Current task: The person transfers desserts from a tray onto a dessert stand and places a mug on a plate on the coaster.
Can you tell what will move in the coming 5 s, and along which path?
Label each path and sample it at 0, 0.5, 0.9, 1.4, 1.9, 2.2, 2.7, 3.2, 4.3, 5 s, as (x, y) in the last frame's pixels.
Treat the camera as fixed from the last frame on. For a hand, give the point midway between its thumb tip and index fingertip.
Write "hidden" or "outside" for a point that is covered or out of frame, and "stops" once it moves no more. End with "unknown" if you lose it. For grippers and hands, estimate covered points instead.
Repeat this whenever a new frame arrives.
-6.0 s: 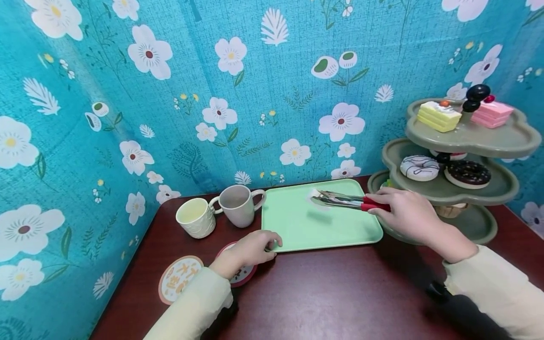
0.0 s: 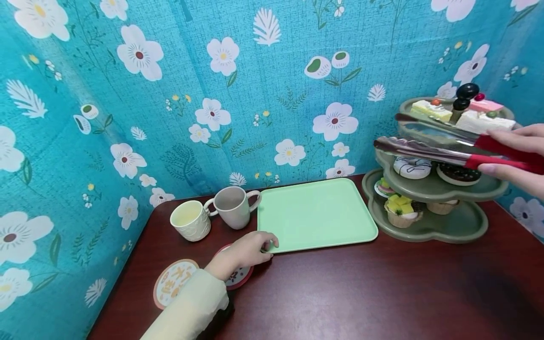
red-handled metal tongs: hidden (400, 170) (367, 190) (342, 206) (327, 209) (324, 210) stops
red-rimmed round coaster: (238, 276) (238, 276) (238, 276) (238, 276) (238, 276) (238, 276) (238, 276) (238, 276) (238, 276) (226, 268)
left hand: (278, 252) (279, 251) (279, 251) (279, 251) (279, 251) (279, 251) (279, 251) (277, 252) (225, 253) (221, 265)

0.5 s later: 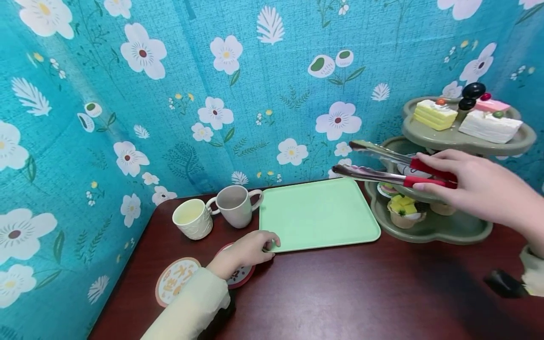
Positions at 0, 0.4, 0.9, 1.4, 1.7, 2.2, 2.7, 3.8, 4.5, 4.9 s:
red-handled metal tongs: (404, 170) (370, 190) (345, 206) (329, 209) (326, 210) stops
red-rimmed round coaster: (240, 276) (240, 276) (240, 276) (240, 276) (240, 276) (240, 276) (240, 276) (240, 276) (228, 267) (232, 271)
left hand: (281, 251) (281, 250) (281, 251) (281, 250) (281, 250) (281, 251) (279, 251) (227, 252) (223, 264) (226, 269)
right hand: (423, 171) (385, 191) (356, 208) (338, 210) (336, 210) (334, 214) (341, 219) (296, 258) (263, 272) (270, 277)

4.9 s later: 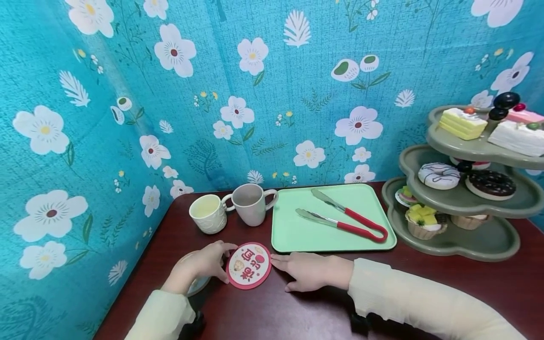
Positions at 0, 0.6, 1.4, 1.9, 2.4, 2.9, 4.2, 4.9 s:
red-rimmed round coaster: (249, 265) (266, 275) (281, 281) (290, 280) (309, 282) (333, 282) (378, 284) (392, 286)
left hand: (239, 266) (253, 274) (271, 282) (281, 282) (299, 282) (320, 280) (361, 283) (348, 264)
right hand: (282, 277) (300, 277) (304, 276) (311, 271) (328, 270) (346, 270) (390, 273) (407, 273)

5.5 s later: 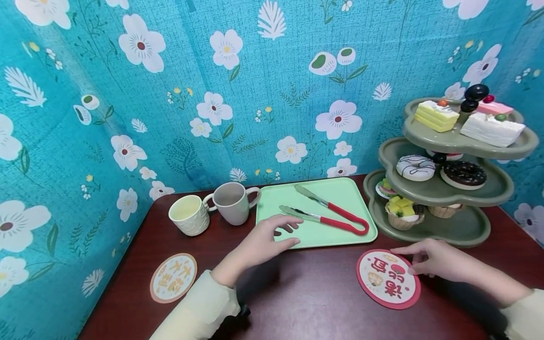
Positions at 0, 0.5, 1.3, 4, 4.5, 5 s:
red-rimmed round coaster: (388, 279) (410, 278) (437, 279) hidden (513, 293) (513, 293)
left hand: (305, 233) (277, 226) (234, 213) (234, 199) stops
right hand: (405, 263) (427, 263) (458, 265) unknown

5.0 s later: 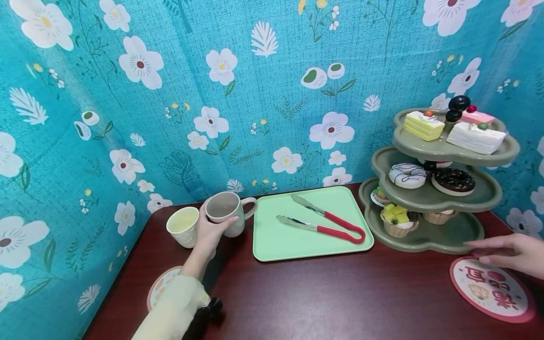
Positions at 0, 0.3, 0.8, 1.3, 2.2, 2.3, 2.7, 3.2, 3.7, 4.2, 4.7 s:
gray mug: (225, 213) (227, 217) (230, 222) (236, 229) (254, 241) (257, 242) (270, 245) (288, 252) (299, 254) (309, 251) (313, 248)
left hand: (228, 208) (229, 211) (234, 217) (240, 225) (259, 237) (262, 238) (275, 241) (292, 248) (305, 250) (315, 247) (319, 243)
right hand: (477, 253) (459, 247) (426, 240) (397, 239) (365, 238) (363, 238) (356, 239) (348, 243) (343, 256) stops

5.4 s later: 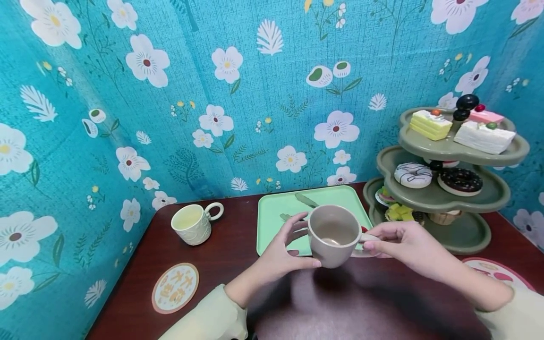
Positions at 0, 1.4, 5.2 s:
gray mug: (334, 235) (411, 242) hidden
left hand: (319, 234) (251, 237) (184, 278)
right hand: (370, 243) (455, 250) unknown

